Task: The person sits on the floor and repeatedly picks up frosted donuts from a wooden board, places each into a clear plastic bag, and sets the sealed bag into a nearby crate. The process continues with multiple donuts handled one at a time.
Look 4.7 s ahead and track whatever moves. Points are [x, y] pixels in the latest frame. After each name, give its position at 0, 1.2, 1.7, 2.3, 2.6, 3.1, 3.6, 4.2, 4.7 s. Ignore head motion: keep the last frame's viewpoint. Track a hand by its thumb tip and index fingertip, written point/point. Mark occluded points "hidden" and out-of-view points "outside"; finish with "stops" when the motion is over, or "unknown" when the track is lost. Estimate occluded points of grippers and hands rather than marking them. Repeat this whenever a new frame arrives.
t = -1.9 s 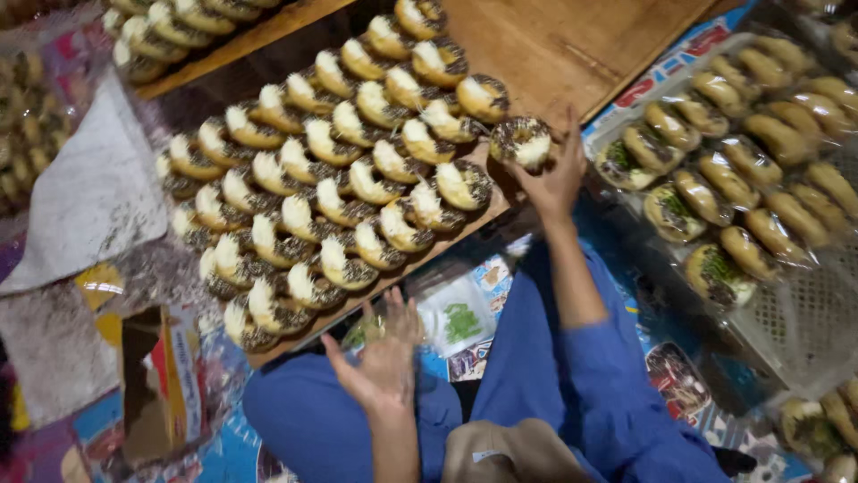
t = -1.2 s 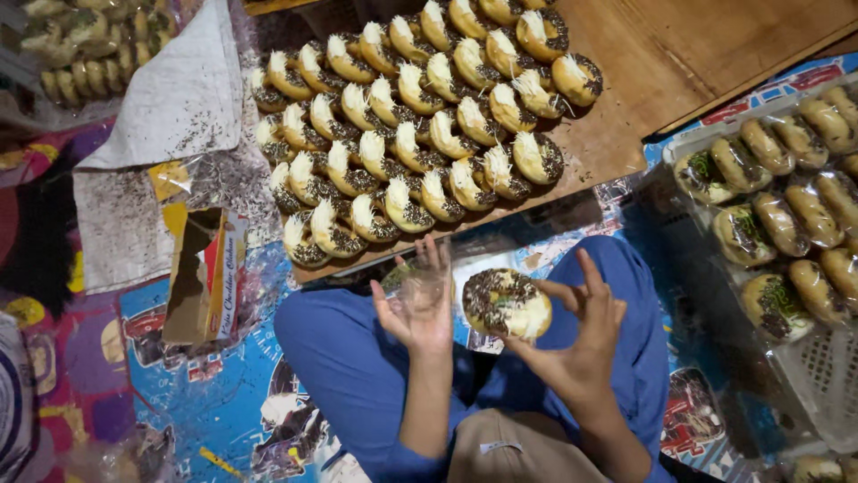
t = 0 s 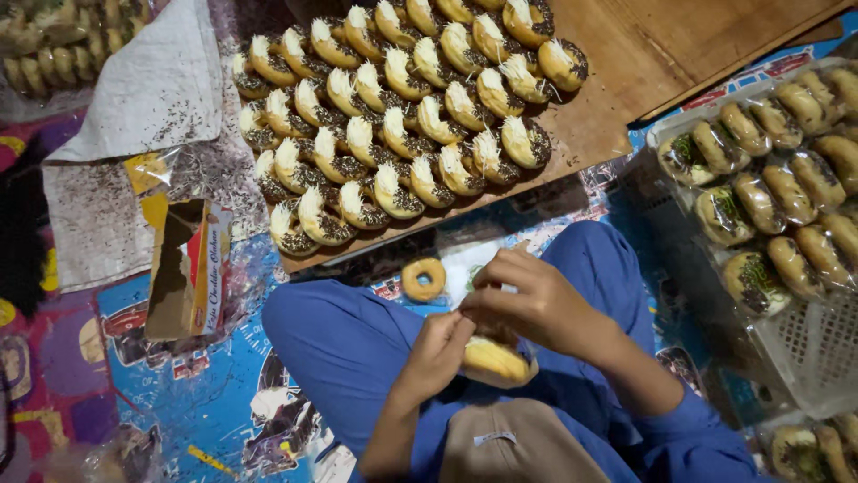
donut with cheese and chocolate sprinkles: [495, 360] [453, 330] [377, 323] [421, 279] stops
donut with cheese and chocolate sprinkles: [526, 142] [526, 142] [526, 142] [526, 142] [526, 142] [526, 142] [558, 121] [482, 269] [422, 283]
clear plastic bag with green logo: [497, 357] [453, 330] [377, 324] [421, 279] stops
clear plastic bag with green logo: hidden hidden [475, 271] [473, 279] [473, 261] [467, 257] [406, 270] [434, 253] [422, 279]
left hand: [476, 318]/[474, 336] [423, 284]/[426, 288] [350, 334]/[349, 337] [405, 285]/[395, 271] [473, 269]/[465, 252] [417, 235]/[428, 234] [359, 255]/[374, 250] [380, 256]/[402, 226] [392, 283]/[373, 267]
right hand: [478, 320]/[467, 298] [473, 280]/[447, 287] [405, 320]/[408, 334] [472, 257]/[472, 255] [483, 282]/[486, 272] [477, 313]/[463, 268] [553, 154]/[617, 111] [479, 303]/[541, 217] [450, 298]/[442, 281]

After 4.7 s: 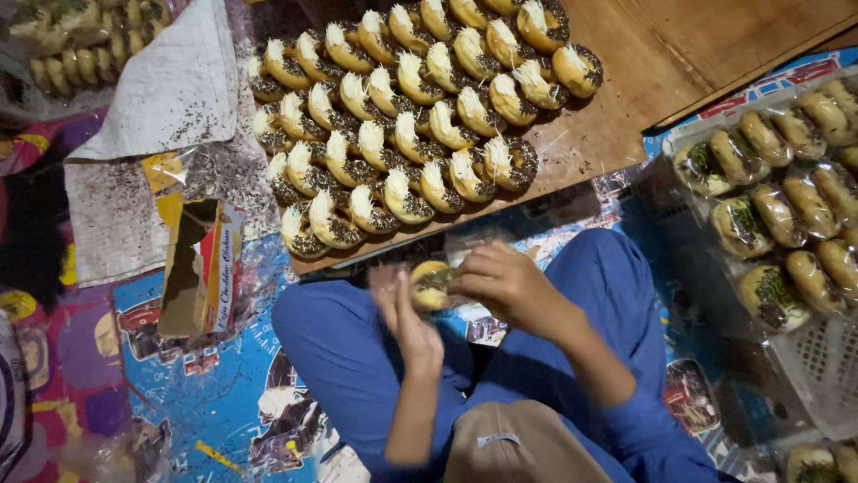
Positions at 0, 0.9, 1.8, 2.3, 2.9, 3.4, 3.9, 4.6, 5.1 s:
donut with cheese and chocolate sprinkles: [432, 286] [485, 350] [444, 344] [381, 333] [439, 273] [434, 268] stops
clear plastic bag with green logo: [432, 283] [490, 352] [443, 341] [381, 334] [439, 272] [434, 268] [427, 270] stops
clear plastic bag with green logo: hidden hidden hidden [485, 278] [485, 278] [483, 274] [547, 241] [624, 266] [524, 282]
left hand: [401, 285]/[383, 269] [464, 339]/[474, 328] [408, 294]/[416, 300] [355, 342]/[353, 351] [445, 270]/[425, 249] [473, 282]/[446, 239] [569, 288]/[583, 266] [488, 276]/[486, 282] [527, 267]/[517, 249]
right hand: [459, 303]/[451, 285] [489, 343]/[484, 320] [458, 288]/[443, 304] [410, 333]/[414, 343] [488, 256]/[491, 255] [484, 262]/[486, 252] [522, 283]/[516, 256] [596, 281]/[606, 246] [508, 324]/[514, 261]

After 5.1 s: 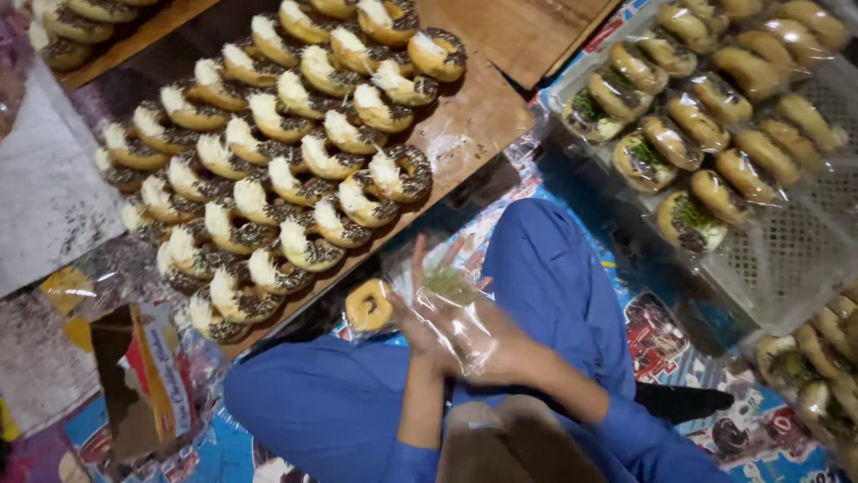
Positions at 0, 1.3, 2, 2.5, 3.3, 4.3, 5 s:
donut with cheese and chocolate sprinkles: [401, 173] [402, 350] [447, 398] [443, 393] [389, 381] [369, 324] [376, 344]
clear plastic bag with green logo: [453, 309] [369, 340] [442, 404] [442, 399] [379, 385] [366, 328] [373, 344]
left hand: [455, 287]/[440, 270] [322, 346]/[344, 300] [416, 376]/[414, 367] [420, 390]/[419, 390] [322, 388]/[322, 361] [354, 356]/[345, 368] [365, 328]/[358, 313]
right hand: [447, 363]/[430, 299] [413, 383]/[429, 313] [397, 377]/[405, 366] [439, 390]/[418, 376] [394, 371]/[395, 348] [376, 339]/[399, 336] [378, 351]/[386, 316]

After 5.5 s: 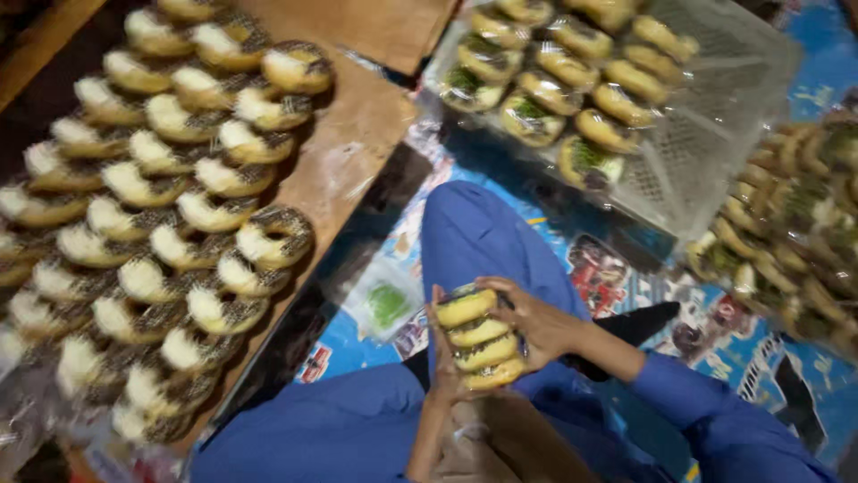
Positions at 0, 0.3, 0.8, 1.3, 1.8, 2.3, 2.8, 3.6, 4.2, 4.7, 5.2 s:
donut with cheese and chocolate sprinkles: [477, 331] [568, 252] hidden hidden hidden hidden hidden hidden hidden hidden hidden
donut with cheese and chocolate sprinkles: [485, 353] [572, 277] hidden hidden hidden hidden hidden hidden hidden hidden hidden
donut with cheese and chocolate sprinkles: [493, 374] [569, 304] [644, 192] hidden hidden hidden hidden hidden hidden hidden hidden
donut with cheese and chocolate sprinkles: [275, 239] [275, 239] [275, 239] [275, 239] [275, 239] [275, 239] [275, 239] [304, 240] [268, 410] [392, 439] [389, 455]
donut in a clear wrapper: [466, 309] [566, 223] [699, 119] hidden hidden hidden hidden hidden hidden hidden hidden
clear plastic bag with green logo: [477, 331] [568, 252] hidden hidden hidden hidden hidden hidden hidden hidden hidden
clear plastic bag with green logo: [485, 353] [571, 278] hidden hidden hidden hidden hidden hidden hidden hidden hidden
clear plastic bag with green logo: [493, 374] [569, 304] [644, 192] hidden hidden hidden hidden hidden hidden hidden hidden
clear plastic bag with green logo: hidden hidden hidden [381, 299] [370, 310] [350, 312] [279, 427] [262, 414] [242, 458] [377, 468] [382, 477]
left hand: [479, 344]/[438, 272] [560, 354]/[470, 250] [421, 316]/[389, 279] [345, 334]/[309, 334] [356, 333]/[337, 328] [416, 353]/[407, 324] [237, 429]/[241, 413] [220, 440]/[238, 376] [236, 469]/[219, 390] [356, 416]/[353, 395] [363, 436]/[365, 433]
right hand: [498, 377]/[481, 309] [571, 314]/[573, 252] [615, 217]/[664, 134] [554, 228]/[575, 172] [361, 289]/[360, 285] [369, 342]/[348, 303] [267, 273]/[285, 204] [296, 272]/[321, 175] [309, 432]/[270, 369] [338, 432]/[314, 414] [374, 440]/[341, 438]

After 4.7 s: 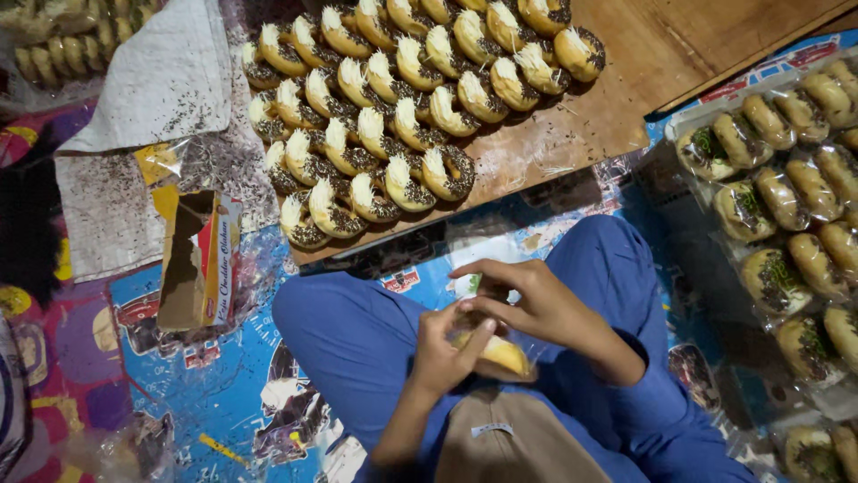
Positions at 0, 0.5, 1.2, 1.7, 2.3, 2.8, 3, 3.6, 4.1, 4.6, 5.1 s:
donut with cheese and chocolate sprinkles: [493, 352] [491, 359] [448, 330] [382, 310] [426, 266] stops
donut with cheese and chocolate sprinkles: [448, 172] [448, 172] [448, 172] [448, 172] [448, 172] [448, 172] [448, 172] [483, 159] [415, 285] [403, 279] [475, 345]
clear plastic bag with green logo: [495, 352] [497, 361] [445, 327] [383, 310] [426, 266] stops
clear plastic bag with green logo: hidden hidden hidden [483, 270] [476, 271] [468, 235] [386, 275] [371, 283] [396, 279] [397, 283] [470, 345]
left hand: [477, 316]/[480, 302] [470, 334]/[468, 334] [399, 304]/[399, 284] [359, 318]/[358, 327] [432, 265]/[408, 248] [438, 286]/[428, 235] [362, 257]/[371, 253] [320, 281]/[355, 256] [358, 292]/[375, 249] [408, 292]/[412, 250] [450, 329]/[455, 323]
right hand: [478, 307]/[468, 283] [498, 335]/[480, 312] [452, 329]/[457, 300] [420, 303]/[418, 315] [484, 265]/[484, 259] [466, 299]/[483, 234] [440, 240]/[459, 211] [460, 177]/[519, 136] [424, 321]/[451, 250] [439, 319]/[417, 326] [461, 336]/[445, 305]

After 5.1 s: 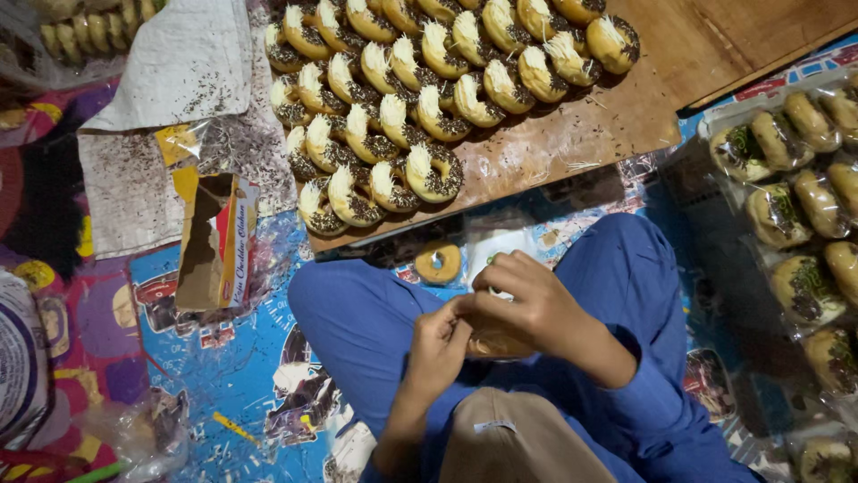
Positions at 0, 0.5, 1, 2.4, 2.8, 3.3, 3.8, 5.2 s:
donut with cheese and chocolate sprinkles: [437, 262] [437, 262] [437, 262] outside outside hidden hidden hidden
donut with cheese and chocolate sprinkles: [493, 338] [416, 300] [448, 344] outside hidden hidden hidden hidden
donut with cheese and chocolate sprinkles: [433, 172] [433, 172] [433, 172] [433, 172] [433, 172] [433, 172] [433, 172] [482, 163]
clear plastic bag with green logo: [437, 262] [437, 262] [437, 262] outside outside hidden hidden hidden
clear plastic bag with green logo: [493, 339] [413, 293] [445, 335] outside hidden hidden hidden hidden
clear plastic bag with green logo: hidden [498, 261] [498, 261] [498, 261] [498, 261] [498, 261] [490, 264] [378, 281]
left hand: [468, 321]/[473, 315] [398, 300]/[404, 273] [409, 294]/[422, 294] [541, 281]/[545, 247] [487, 260]/[496, 252] [492, 282]/[475, 258] [474, 265]/[459, 249] [340, 274]/[360, 259]
right hand: [481, 329]/[468, 297] [618, 246]/[621, 252] [458, 272]/[450, 300] [842, 262]/outside outside [541, 266]/[537, 249] [498, 245]/[496, 239] [462, 192]/[518, 151]

